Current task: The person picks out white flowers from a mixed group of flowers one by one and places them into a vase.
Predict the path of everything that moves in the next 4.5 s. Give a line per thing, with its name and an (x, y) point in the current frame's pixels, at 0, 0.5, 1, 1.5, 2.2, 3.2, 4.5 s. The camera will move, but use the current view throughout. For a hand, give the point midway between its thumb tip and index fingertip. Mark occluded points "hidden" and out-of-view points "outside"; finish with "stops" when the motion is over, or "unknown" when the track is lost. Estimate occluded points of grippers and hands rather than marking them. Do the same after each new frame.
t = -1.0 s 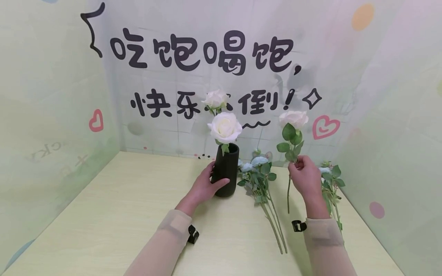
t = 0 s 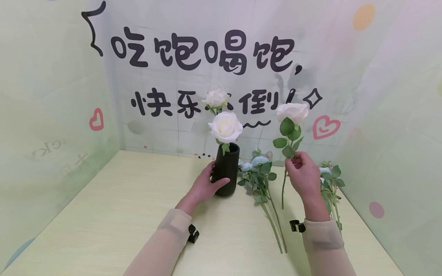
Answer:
white rose with leafy stem: (291, 133) (289, 131) (286, 129) (281, 127) (293, 101) (256, 112) (237, 114)
right hand: (283, 158) (279, 156) (276, 156) (269, 152) (269, 125) (239, 134) (240, 157)

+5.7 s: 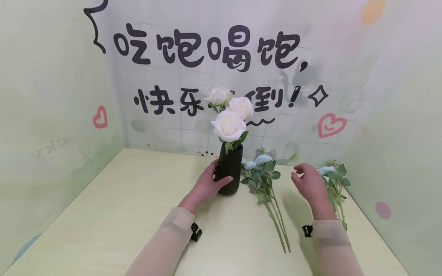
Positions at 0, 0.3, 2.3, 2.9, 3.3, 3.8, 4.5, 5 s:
white rose with leafy stem: hidden hidden hidden (300, 184) (296, 170) (299, 157) (297, 151) (295, 149)
right hand: (287, 171) (306, 181) unknown

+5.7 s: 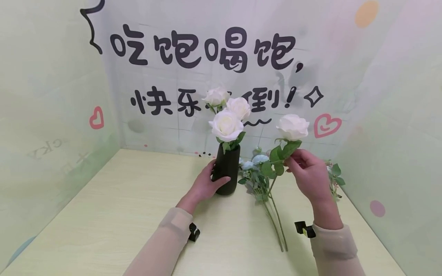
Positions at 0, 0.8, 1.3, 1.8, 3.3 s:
white rose with leafy stem: (285, 150) (289, 123) (292, 107) (273, 113) (245, 136)
right hand: (279, 157) (282, 127) (280, 111) (263, 118) (230, 148)

